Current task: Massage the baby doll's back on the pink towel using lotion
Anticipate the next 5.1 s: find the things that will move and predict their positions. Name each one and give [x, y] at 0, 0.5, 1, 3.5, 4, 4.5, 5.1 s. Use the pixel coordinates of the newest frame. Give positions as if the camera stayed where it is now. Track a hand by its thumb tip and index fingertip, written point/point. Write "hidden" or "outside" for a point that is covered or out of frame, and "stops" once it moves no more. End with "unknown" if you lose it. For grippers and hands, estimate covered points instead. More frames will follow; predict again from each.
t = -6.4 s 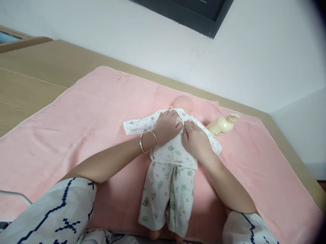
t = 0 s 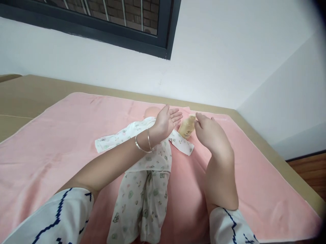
left hand: [169, 104]/[180, 109] [174, 106]/[181, 111] [173, 112]/[181, 113] [102, 227]/[158, 154] [105, 241]/[118, 144] [28, 146]/[94, 96] [143, 128]/[147, 122]
right hand: [199, 119]/[191, 119] [194, 119]/[189, 121] [192, 117]/[190, 118] outside/[140, 154] [125, 232]/[127, 169] [82, 230]/[79, 161] [145, 135]/[142, 128]

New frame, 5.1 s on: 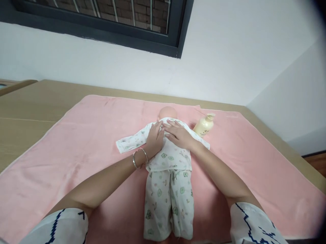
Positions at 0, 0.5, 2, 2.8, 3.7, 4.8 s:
left hand: [163, 129]/[164, 123] [160, 129]/[162, 122] [166, 133]/[166, 125] [164, 129]/[165, 124] [167, 136]/[168, 126] [167, 134]/[168, 126]
right hand: [165, 135]/[161, 128] [164, 141]/[158, 131] [170, 132]/[171, 122] [167, 137]/[168, 127] [173, 131]/[170, 124] [172, 129]/[171, 122]

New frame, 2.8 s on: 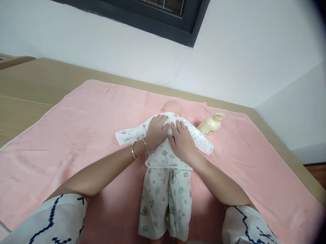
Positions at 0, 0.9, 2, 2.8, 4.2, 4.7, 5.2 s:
left hand: [167, 124]/[169, 119] [170, 131]/[172, 121] [170, 130]/[172, 121] [170, 126]/[170, 123] [169, 126]/[168, 122] [172, 131]/[173, 122] [173, 131]/[174, 123]
right hand: [170, 133]/[172, 122] [177, 127]/[174, 119] [176, 125]/[175, 118] [175, 131]/[173, 123] [174, 130]/[174, 121] [174, 128]/[173, 120] [176, 128]/[172, 125]

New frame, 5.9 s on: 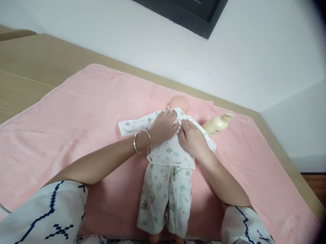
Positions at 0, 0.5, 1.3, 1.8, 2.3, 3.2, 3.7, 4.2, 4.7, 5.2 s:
left hand: [177, 123]/[177, 119] [177, 124]/[178, 116] [176, 124]/[178, 121] [175, 119]/[175, 119] [177, 122]/[178, 114] [177, 121]/[177, 114] [178, 125]/[181, 116] [179, 131]/[181, 120] stops
right hand: [182, 129]/[177, 122] [181, 124]/[180, 119] [182, 123]/[177, 119] [177, 127]/[175, 117] [184, 121]/[180, 112] [180, 123]/[178, 115] [182, 123]/[179, 116] [183, 123]/[177, 118] stops

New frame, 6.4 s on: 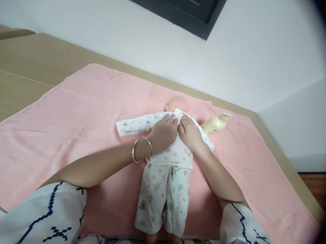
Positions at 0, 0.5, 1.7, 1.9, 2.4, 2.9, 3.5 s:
baby doll in white patterned pajamas: [169, 155] [169, 155] [168, 155] [168, 155] [171, 156] [181, 159] [181, 159]
left hand: [175, 127]/[178, 122] [174, 121]/[177, 115] [171, 122]/[174, 114] [172, 122]/[174, 115] [172, 122]/[175, 115] [214, 131]/[217, 131] [214, 102]/[218, 108]
right hand: [180, 124]/[174, 122] [181, 123]/[178, 115] [176, 129]/[172, 119] [179, 127]/[177, 115] [186, 139]/[177, 125] [238, 124]/[235, 111] [228, 116]/[222, 121]

